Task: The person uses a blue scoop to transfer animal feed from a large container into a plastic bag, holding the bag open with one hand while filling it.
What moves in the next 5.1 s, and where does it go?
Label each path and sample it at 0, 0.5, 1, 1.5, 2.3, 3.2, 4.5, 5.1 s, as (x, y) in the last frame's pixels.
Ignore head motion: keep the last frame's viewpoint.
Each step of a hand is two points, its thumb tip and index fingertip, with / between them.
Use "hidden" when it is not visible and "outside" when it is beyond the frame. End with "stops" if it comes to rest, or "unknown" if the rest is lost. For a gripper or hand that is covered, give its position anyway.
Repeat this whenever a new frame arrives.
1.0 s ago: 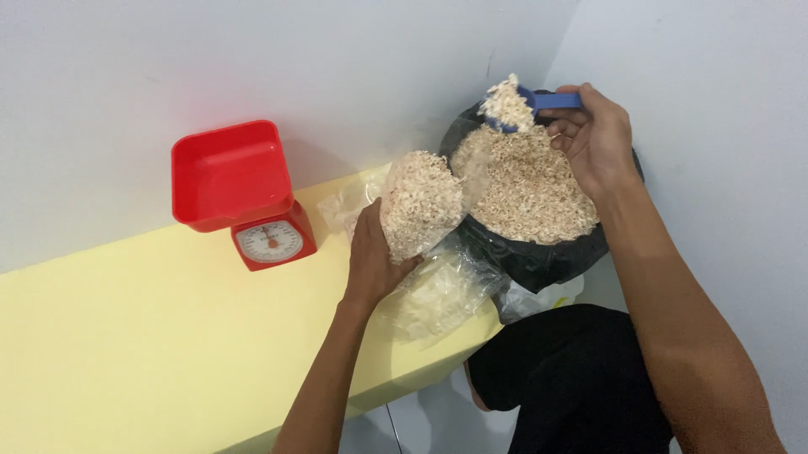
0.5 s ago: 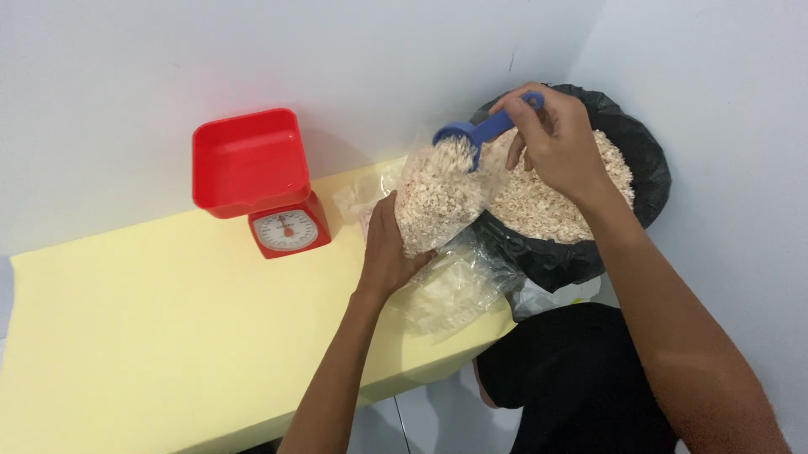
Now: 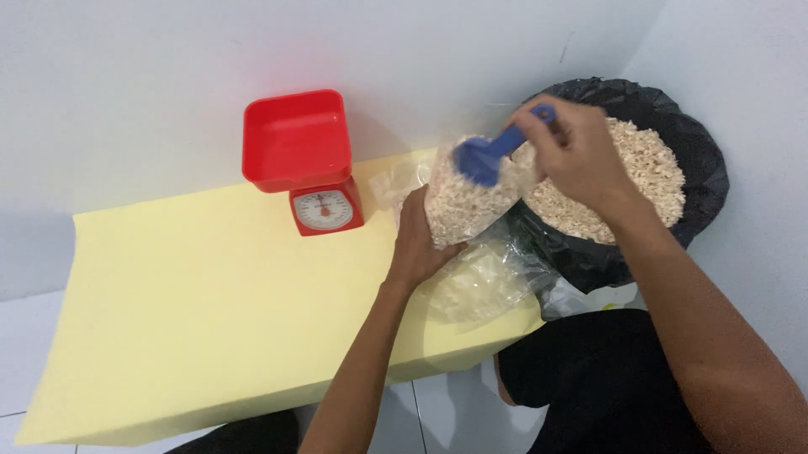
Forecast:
blue plastic scoop: (497, 149) (505, 141) (602, 137) (612, 158) (635, 115) (499, 141) (558, 108) (575, 183)
left hand: (469, 248)/(428, 184) (469, 246)/(421, 186) (473, 248)/(419, 185) (473, 245)/(419, 188) (475, 243)/(423, 180) (490, 224)/(432, 151) (491, 226)/(427, 157) (481, 263)/(415, 186)
right hand: (520, 115)/(510, 132) (530, 121)/(516, 125) (648, 104)/(630, 115) (629, 143)/(618, 154) (708, 104)/(675, 102) (526, 115)/(507, 124) (614, 92)/(572, 96) (611, 154)/(597, 170)

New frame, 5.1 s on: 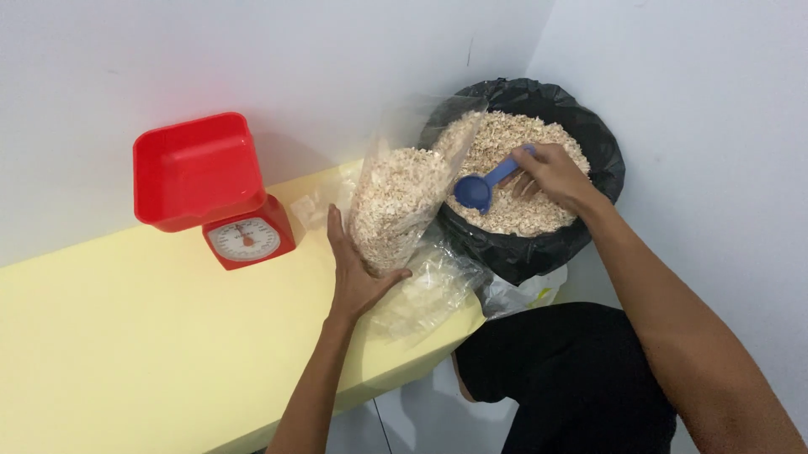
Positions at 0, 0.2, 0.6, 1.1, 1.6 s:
blue plastic scoop: (490, 180) (526, 149) (498, 170) (533, 121) (469, 111)
right hand: (515, 150)/(507, 165) (548, 126)/(538, 141) (517, 144)/(511, 157) (583, 106)/(557, 110) (520, 76)/(494, 93)

